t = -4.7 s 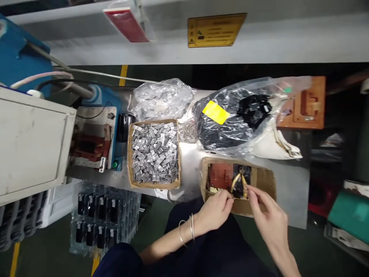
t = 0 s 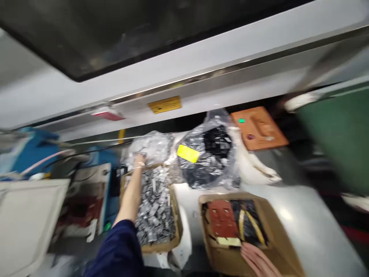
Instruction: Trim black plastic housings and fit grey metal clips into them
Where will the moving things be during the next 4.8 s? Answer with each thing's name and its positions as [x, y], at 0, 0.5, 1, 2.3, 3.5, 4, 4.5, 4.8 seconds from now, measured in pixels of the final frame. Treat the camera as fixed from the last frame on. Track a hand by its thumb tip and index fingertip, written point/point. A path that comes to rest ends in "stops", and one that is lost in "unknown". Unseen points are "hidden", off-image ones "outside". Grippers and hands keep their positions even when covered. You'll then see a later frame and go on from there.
grey metal clip: hidden hidden hidden outside hidden hidden hidden [218, 236]
grey metal clip: hidden hidden hidden outside [225, 215] [225, 216] [225, 216] [239, 242]

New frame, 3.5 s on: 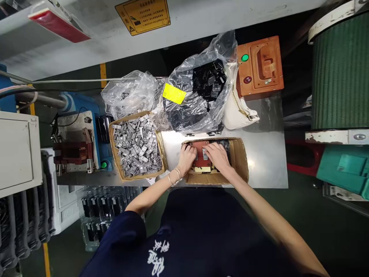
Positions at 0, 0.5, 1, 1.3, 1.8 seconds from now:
grey metal clip: hidden hidden hidden [196, 163] [170, 178]
grey metal clip: [205, 153] [205, 154] [205, 154] [211, 166] [189, 179]
right hand: [205, 151]/[202, 149] [205, 152]/[206, 153] [205, 150]/[205, 151] [212, 164]/[209, 159] [186, 170]/[185, 166]

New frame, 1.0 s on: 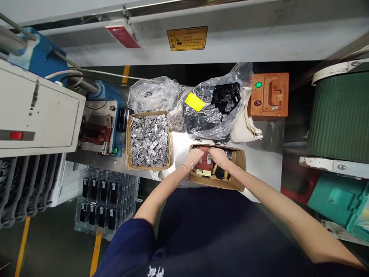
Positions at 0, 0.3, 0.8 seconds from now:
grey metal clip: hidden [202, 163] [182, 169]
grey metal clip: [209, 158] [216, 167] [198, 172]
left hand: [204, 157]/[203, 156] [200, 159]/[202, 155] [182, 163]/[185, 159]
right hand: [210, 155]/[210, 156] [217, 166]/[215, 161] [199, 163]/[195, 162]

